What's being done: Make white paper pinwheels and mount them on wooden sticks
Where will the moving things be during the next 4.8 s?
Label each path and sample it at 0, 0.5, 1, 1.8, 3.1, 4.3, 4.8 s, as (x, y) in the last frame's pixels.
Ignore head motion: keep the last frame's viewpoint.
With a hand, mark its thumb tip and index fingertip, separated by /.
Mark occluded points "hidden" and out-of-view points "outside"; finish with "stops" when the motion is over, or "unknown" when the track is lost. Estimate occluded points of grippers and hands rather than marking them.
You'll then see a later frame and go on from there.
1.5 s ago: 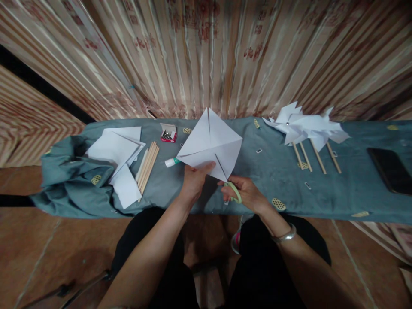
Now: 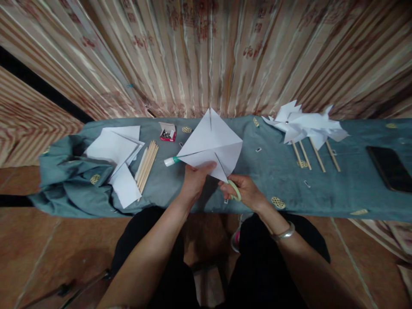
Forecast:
white paper square with diagonal slits: (212, 147) (196, 143) (225, 169) (232, 151) (199, 139) stops
green-handled scissors: (228, 181) (248, 189) (267, 160) (263, 154) (226, 184) stops
left hand: (217, 163)/(211, 156) (204, 156)/(195, 145) (222, 184)/(221, 174) (214, 160)/(224, 155) (206, 155)/(201, 146) stops
right hand: (217, 190)/(220, 189) (246, 197)/(237, 197) (253, 169)/(253, 162) (246, 158)/(247, 154) (222, 192)/(217, 192) (221, 193)/(217, 192) (220, 194)/(218, 191)

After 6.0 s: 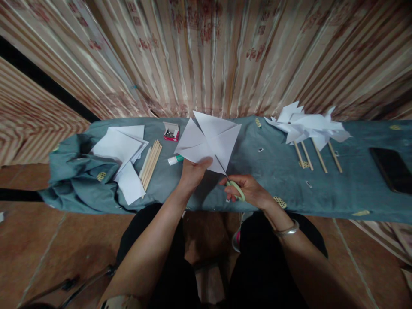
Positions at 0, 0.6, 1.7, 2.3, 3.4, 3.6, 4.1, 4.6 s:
white paper square with diagonal slits: (208, 141) (212, 144) (215, 145) (216, 145) (214, 148) (210, 149) (220, 158) (221, 162)
green-handled scissors: (229, 179) (230, 179) (231, 178) (232, 179) (232, 181) (240, 182) (261, 166) (268, 166)
left hand: (213, 158)/(207, 147) (215, 161)/(210, 150) (217, 163)/(211, 151) (218, 165)/(211, 151) (217, 165)/(209, 152) (214, 164)/(206, 153) (223, 171)/(216, 160) (204, 174)/(189, 159)
right hand: (221, 190)/(219, 187) (222, 189)/(221, 187) (222, 187)/(222, 187) (222, 187)/(225, 189) (223, 191)/(225, 190) (233, 195)/(237, 189) (261, 175)/(271, 164) (267, 174)/(274, 165)

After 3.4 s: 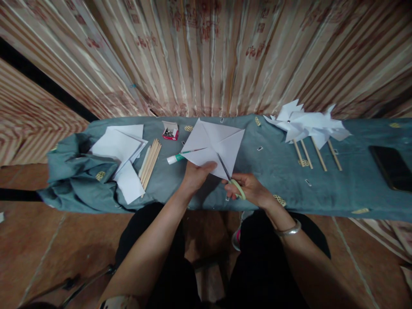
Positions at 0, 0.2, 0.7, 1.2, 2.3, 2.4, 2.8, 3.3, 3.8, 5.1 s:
white paper square with diagonal slits: (212, 147) (209, 148) (218, 157) (218, 160) stops
green-handled scissors: (230, 179) (239, 180) (260, 165) (266, 164) (253, 167) (253, 166) (258, 168) stops
green and white glue stick: (180, 156) (180, 156) (180, 156) (180, 156) (187, 151) (182, 153) (184, 150) (224, 159) (232, 147) (211, 152)
white glue stick cap: (171, 160) (171, 160) (171, 160) (171, 160) hidden hidden (173, 156) (198, 164) (186, 159) (188, 158)
left hand: (216, 164)/(208, 151) (213, 163)/(205, 152) (222, 170)/(215, 159) (203, 173)/(188, 159) (192, 161)/(194, 147) (181, 162)/(182, 148) (179, 158)/(181, 151) (205, 169)/(206, 161) (189, 162)/(189, 154) (215, 162)/(213, 156)
right hand: (222, 190)/(224, 189) (232, 193)/(236, 188) (260, 174)/(270, 162) (266, 173)/(273, 164) (251, 173)/(254, 166) (247, 174)/(250, 167) (230, 174)/(228, 168) (228, 156)/(226, 159) (227, 153)/(231, 150) (227, 148)/(223, 149)

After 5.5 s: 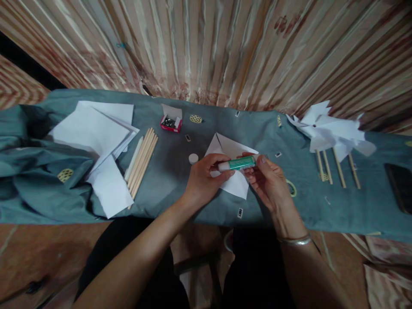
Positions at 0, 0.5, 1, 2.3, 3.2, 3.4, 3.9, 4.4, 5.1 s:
green and white glue stick: (239, 163) (257, 157) (246, 157) (239, 153) (236, 156) (238, 157) (240, 156) (238, 153) (269, 147)
left hand: (233, 172)/(230, 162) (232, 187)/(234, 173) (232, 193)/(235, 176) (232, 193)/(235, 176) (235, 196)/(234, 174) (234, 196)/(234, 173) (235, 196)/(235, 174) (235, 196)/(235, 173) (228, 187)/(232, 167)
right hand: (257, 156)/(245, 156) (248, 157)/(248, 156) (237, 161)/(238, 155) (230, 160)/(234, 161) (229, 165)/(232, 163) (231, 166)/(233, 164) (233, 165)/(235, 162) (231, 161)/(234, 159) (271, 144)/(254, 148)

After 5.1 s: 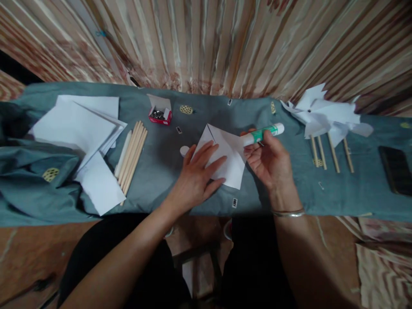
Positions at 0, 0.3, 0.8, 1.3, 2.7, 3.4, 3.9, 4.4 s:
green and white glue stick: (261, 135) (254, 139) (228, 148) (227, 149) (176, 148) stops
white glue stick cap: (184, 151) (188, 152) (198, 151) (201, 152) (159, 156) stops
left hand: (221, 178)/(224, 158) (188, 157)/(192, 147) (203, 159)/(197, 149) (205, 161)/(199, 150) (169, 156)/(165, 148) (220, 182)/(222, 175) stops
right hand: (263, 131)/(247, 136) (257, 132)/(244, 137) (232, 148)/(230, 145) (231, 150)/(228, 146) (239, 151)/(238, 149) (240, 174)/(225, 171) (241, 176)/(227, 169) (242, 175)/(227, 168)

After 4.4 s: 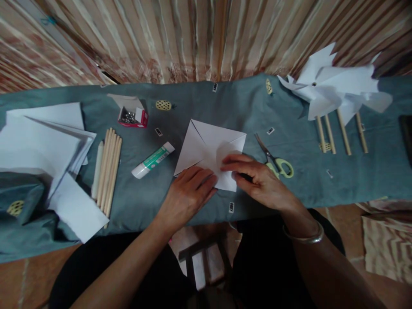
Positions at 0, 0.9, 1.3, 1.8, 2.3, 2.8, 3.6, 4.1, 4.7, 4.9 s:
left hand: (216, 189)/(216, 181) (214, 186)/(219, 177) (217, 195)/(220, 190) (210, 188)/(214, 177) (208, 185)/(211, 180) (207, 184)/(211, 181) (208, 184)/(212, 181) (208, 183)/(211, 182) (212, 187)/(212, 183) (207, 186)/(210, 181)
right hand: (236, 177)/(219, 171) (237, 177)/(222, 170) (232, 189)/(222, 179) (222, 176)/(220, 177) (219, 172)/(218, 174) (219, 172)/(218, 173) (219, 171)/(212, 167) (218, 176)/(206, 167) (232, 165)/(225, 147) (240, 155)/(237, 136)

